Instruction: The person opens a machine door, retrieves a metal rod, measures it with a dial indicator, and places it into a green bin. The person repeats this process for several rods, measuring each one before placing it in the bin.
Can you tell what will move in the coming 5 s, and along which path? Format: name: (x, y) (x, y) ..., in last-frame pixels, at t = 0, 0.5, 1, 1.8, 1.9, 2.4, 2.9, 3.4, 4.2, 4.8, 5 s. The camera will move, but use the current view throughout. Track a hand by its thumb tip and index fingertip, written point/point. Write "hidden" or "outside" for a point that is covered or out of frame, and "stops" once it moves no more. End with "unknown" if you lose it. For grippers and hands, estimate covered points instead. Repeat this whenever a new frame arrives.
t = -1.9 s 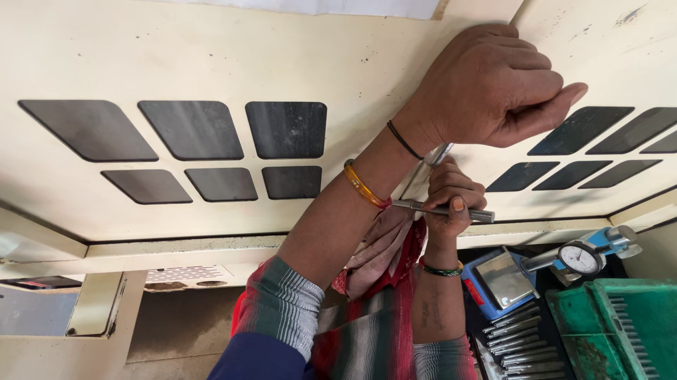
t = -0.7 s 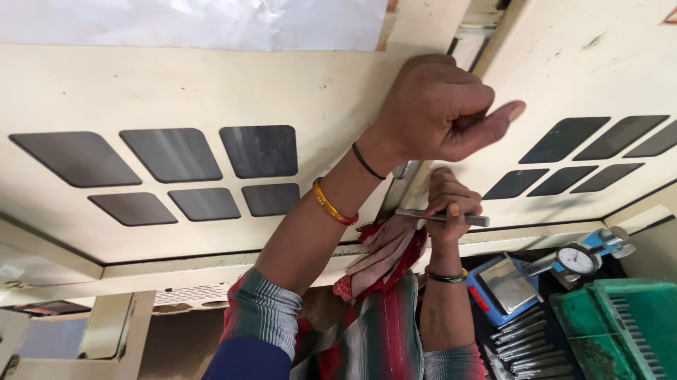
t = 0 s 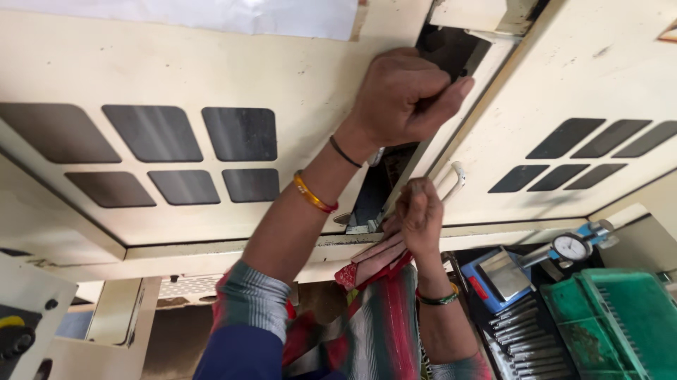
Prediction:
cream sliding machine door with windows: (241, 141) (160, 143) (51, 156) (32, 141) (29, 140) (31, 144) (38, 138) (36, 143) (31, 140) (32, 150) (35, 162)
steel rod: (411, 201) (341, 187) (277, 134) (232, 123) (239, 119) (234, 94) (229, 95) (213, 96) (215, 93) (196, 95) (196, 95)
steel rod: hidden hidden (166, 82) (156, 61) (155, 60) (177, 76) (155, 86) (147, 98) (154, 96) (149, 149) hidden
left hand: (468, 82)/(416, 110) (371, 76)/(340, 110) (128, 14)/(123, 77) outside outside outside outside outside outside outside outside
right hand: (423, 190)/(404, 189) (350, 160)/(348, 156) (293, 115)/(295, 109) (235, 83)/(249, 97) (251, 85)/(254, 93) (251, 88)/(266, 82) (230, 92)/(253, 91) (222, 101)/(230, 93) (221, 108)/(236, 94) (195, 156)/(189, 153) (165, 230)/(151, 218)

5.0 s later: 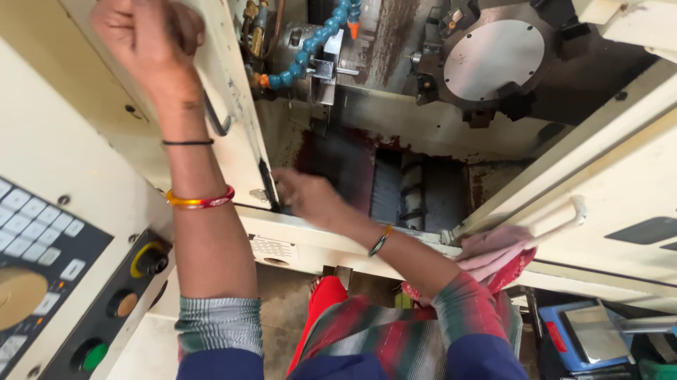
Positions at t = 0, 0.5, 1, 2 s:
cream sliding machine door with windows: (206, 100) (208, 130) (267, 132) (425, 127)
left hand: outside/(169, 38) (296, 17)/(294, 56) (513, 59)/(486, 84) outside
right hand: (283, 187)/(275, 172) (197, 333)/(167, 317) (154, 354)/(106, 348) outside

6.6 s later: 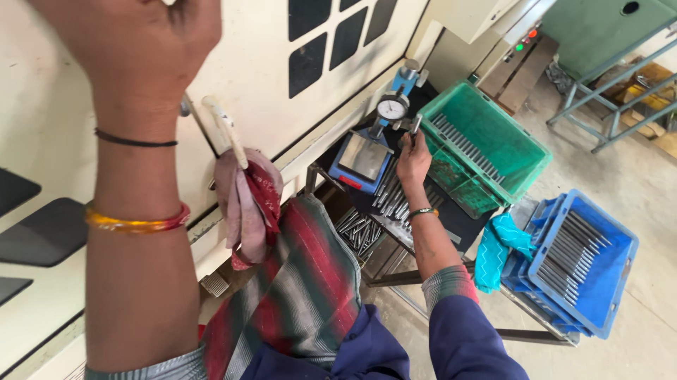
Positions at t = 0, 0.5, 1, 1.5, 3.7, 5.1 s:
steel rod: (415, 130) (482, 118) (518, 152) (468, 138) hidden hidden
steel rod: hidden hidden hidden hidden (398, 181) (220, 151)
right hand: (408, 136)/(413, 128) (466, 123)/(469, 122) (510, 150)/(515, 151) (458, 137)/(461, 141) (399, 164)/(405, 161) (205, 142)/(215, 152)

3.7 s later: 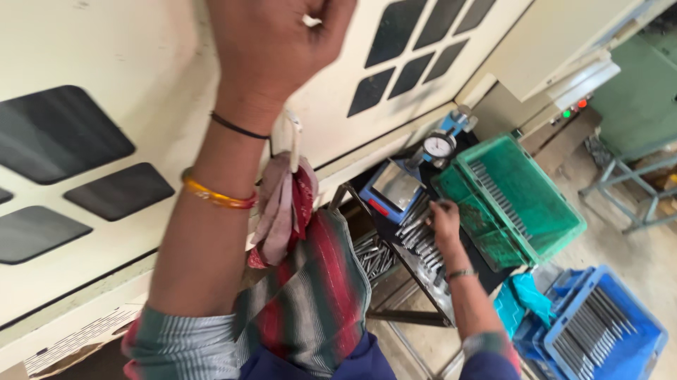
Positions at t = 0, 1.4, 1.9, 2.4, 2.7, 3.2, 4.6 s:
steel rod: (427, 218) (296, 151) stops
left hand: outside/(320, 24) (356, 19)/(298, 23) outside/(292, 29) outside/(298, 28) outside/(297, 27) outside/(294, 28) outside/(293, 25)
right hand: (432, 202)/(438, 201) (289, 141)/(287, 150) (300, 133)/(286, 145) stops

